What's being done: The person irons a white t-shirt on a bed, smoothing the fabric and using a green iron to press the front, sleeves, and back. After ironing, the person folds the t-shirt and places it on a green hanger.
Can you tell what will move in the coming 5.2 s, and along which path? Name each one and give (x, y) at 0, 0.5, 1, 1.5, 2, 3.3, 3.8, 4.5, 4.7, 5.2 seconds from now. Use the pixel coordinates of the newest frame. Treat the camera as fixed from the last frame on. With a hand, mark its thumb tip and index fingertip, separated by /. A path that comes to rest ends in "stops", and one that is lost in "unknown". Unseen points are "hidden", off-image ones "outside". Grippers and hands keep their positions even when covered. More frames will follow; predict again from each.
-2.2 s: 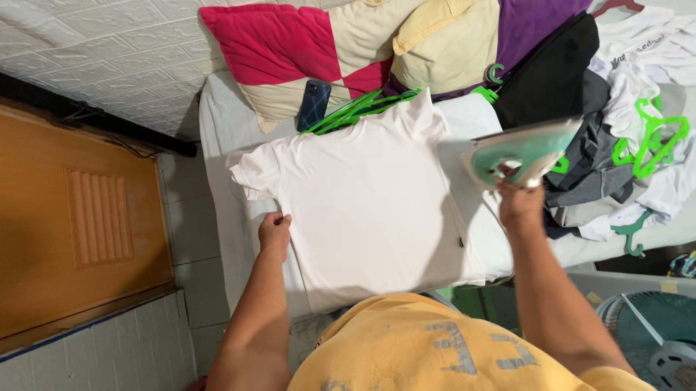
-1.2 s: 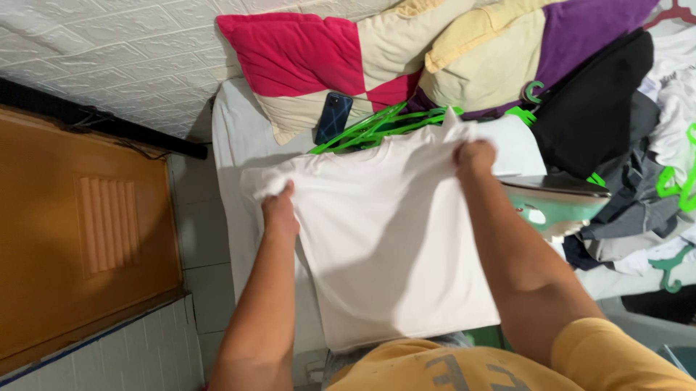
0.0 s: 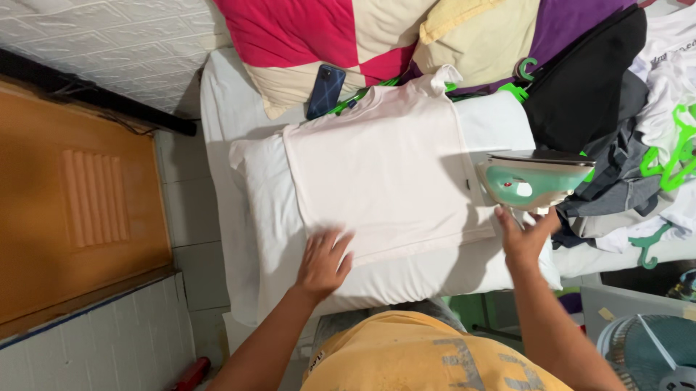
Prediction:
white t-shirt: (386, 174) (386, 174) (399, 174) (387, 179) (387, 179) (387, 179) (387, 179) (410, 189) (401, 186) (423, 197)
green and white iron: (533, 180) (456, 220) (332, 189) (323, 238) (349, 248) (486, 257) (476, 238) (466, 238) (455, 213) (380, 268)
left hand: (348, 257)/(348, 237) (322, 255)/(302, 232) (321, 272)/(312, 272) (264, 246)/(269, 243) (277, 241)/(279, 226) (364, 279)/(363, 240) (336, 223)/(322, 209) (349, 257)/(338, 243) (349, 276)/(344, 263) (308, 268)/(307, 263)
right hand: (501, 213)/(541, 202) (476, 236)/(481, 222) (338, 195)/(350, 178) (327, 251)/(341, 234) (348, 259)/(364, 246) (487, 269)/(504, 272) (479, 253)/(497, 250) (474, 251)/(490, 239) (464, 220)/(480, 206) (390, 278)/(387, 256)

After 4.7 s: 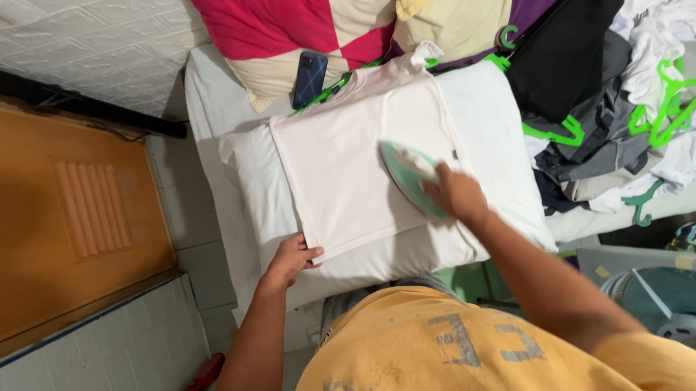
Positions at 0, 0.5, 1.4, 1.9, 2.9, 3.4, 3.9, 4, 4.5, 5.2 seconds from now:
white t-shirt: (359, 157) (369, 161) (369, 161) (359, 145) (364, 141) (327, 82) (334, 4) (390, 42) (382, 190) (382, 192)
green and white iron: (413, 179) (342, 235) (455, 173) (531, 194) (513, 165) (513, 165) (513, 165) (513, 165) (513, 165) (490, 150)
left hand: (323, 249)/(319, 239) (284, 246)/(283, 242) (362, 234)/(358, 212) (443, 186)/(457, 178) (376, 130)/(378, 115) outside outside (165, 127)/(131, 116) (342, 300)/(335, 294) (372, 236)/(371, 212)
right hand: (424, 186)/(439, 172) (358, 246)/(356, 227) (460, 177)/(479, 171) (530, 208)/(541, 199) (395, 207)/(419, 163) (596, 48)/(590, 35) outside (659, 21)/(641, 26) (479, 263)/(485, 243) (488, 188)/(503, 167)

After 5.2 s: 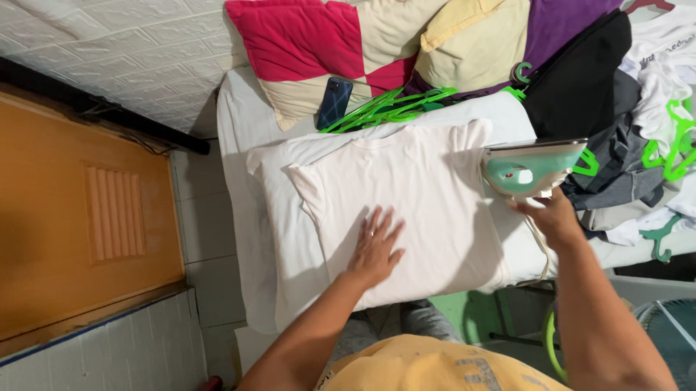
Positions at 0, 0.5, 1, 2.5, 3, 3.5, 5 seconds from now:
white t-shirt: (408, 212) (408, 212) (406, 203) (377, 211) (377, 211) (377, 211) (396, 218)
green and white iron: (531, 169) (476, 216) (327, 161) (375, 195) (388, 144) (416, 126) (497, 147)
left hand: (400, 254)/(399, 230) (369, 173)/(364, 144) (315, 174)/(309, 164) (352, 191)/(349, 160) (354, 192)/(349, 161) (357, 191)/(350, 159) (372, 166)/(364, 165)
right hand: (516, 210)/(530, 189) (502, 241)/(510, 248) (355, 178)/(372, 179) (405, 221)/(422, 225) (412, 167)/(431, 172) (425, 150)/(441, 156) (488, 179)/(499, 165)

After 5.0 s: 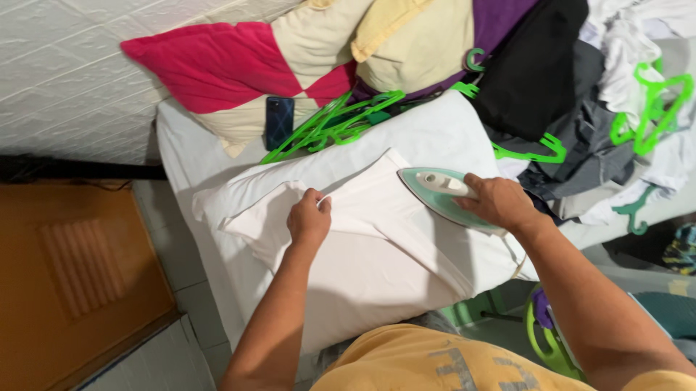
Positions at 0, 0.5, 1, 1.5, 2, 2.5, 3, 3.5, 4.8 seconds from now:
white t-shirt: (364, 244) (350, 244) (352, 250) (374, 248) (374, 254) (340, 305) (369, 356) (272, 321) (317, 246)
green and white iron: (446, 195) (387, 189) (395, 208) (433, 186) (542, 190) (499, 204) (502, 225) stops
left hand: (328, 196)/(319, 195) (426, 264)/(439, 254) (410, 271)/(420, 262) (369, 203)/(361, 193) (365, 193)/(371, 211) (406, 325)/(419, 318) outside outside (383, 307)/(388, 299)
right hand: (454, 199)/(464, 180) (396, 187)/(404, 169) (400, 202)/(410, 185) (429, 177)/(447, 169) (531, 192)/(535, 178) (475, 197)/(489, 173) (367, 239)/(353, 260) (563, 98)/(539, 93) (471, 222)/(507, 199)

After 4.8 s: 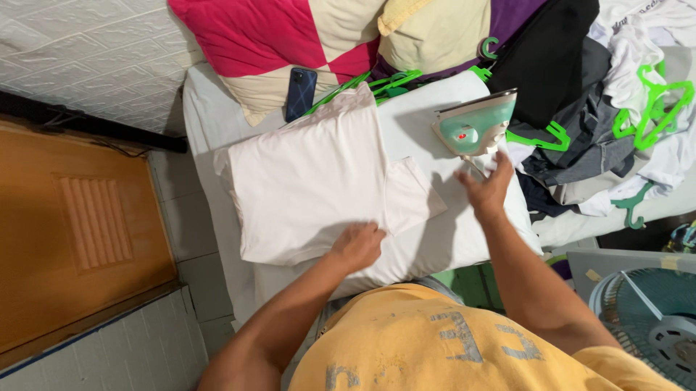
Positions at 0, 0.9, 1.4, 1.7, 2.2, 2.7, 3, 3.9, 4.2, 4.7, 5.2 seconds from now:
white t-shirt: (321, 185) (314, 167) (315, 173) (315, 173) (315, 173) (320, 177) (318, 180) (266, 170) (226, 195) (347, 235) (358, 268)
green and white iron: (476, 125) (412, 180) (411, 199) (402, 173) (403, 168) (411, 199) (413, 205) (481, 139) (469, 140) stops
left hand: (374, 243)/(380, 237) (369, 157)/(375, 153) (368, 243)/(376, 236) (369, 241)/(375, 236) (364, 237)/(370, 242) (348, 238)/(346, 241) (353, 243)/(359, 245) (236, 196)/(236, 170) (246, 203)/(255, 183) (302, 226)/(324, 212) (223, 267)/(270, 258)
right hand: (459, 174)/(492, 154) (418, 197)/(434, 193) (416, 215)/(433, 214) (405, 176)/(422, 178) (407, 172)/(424, 172) (422, 215)/(428, 200) (420, 219)/(429, 203) (468, 160)/(482, 141) (466, 176)/(469, 180) (416, 206)/(388, 205) (480, 249)/(474, 241)

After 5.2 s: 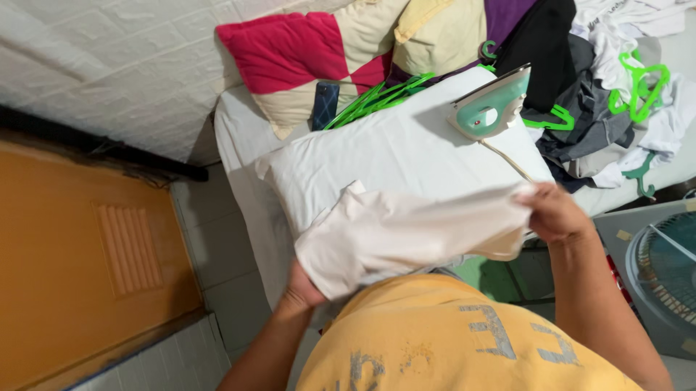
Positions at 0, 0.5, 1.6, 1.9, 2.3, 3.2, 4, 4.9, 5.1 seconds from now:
white t-shirt: (408, 230) (381, 74) (400, 188) (396, 185) (386, 187) (392, 177) (390, 168) (399, 161) (400, 157)
green and white iron: (492, 105) (492, 105) (492, 105) (484, 105) (442, 184) (343, 200) (397, 152) (470, 168) (449, 124)
left hand: (296, 228)/(333, 222) (284, 112)/(273, 79) (357, 258)/(344, 265) (321, 194)/(323, 205) (297, 172)/(283, 169) (293, 179)/(286, 173) (374, 201)/(361, 177) (434, 95)/(435, 98) (437, 88)/(441, 89)
right hand: (517, 195)/(509, 192) (492, 30)/(484, 12) (498, 187)/(518, 177) (474, 133)/(485, 120) (461, 195)/(476, 194) (349, 219)/(357, 220) (401, 167)/(414, 169) (464, 199)/(479, 205) (442, 149)/(456, 152)

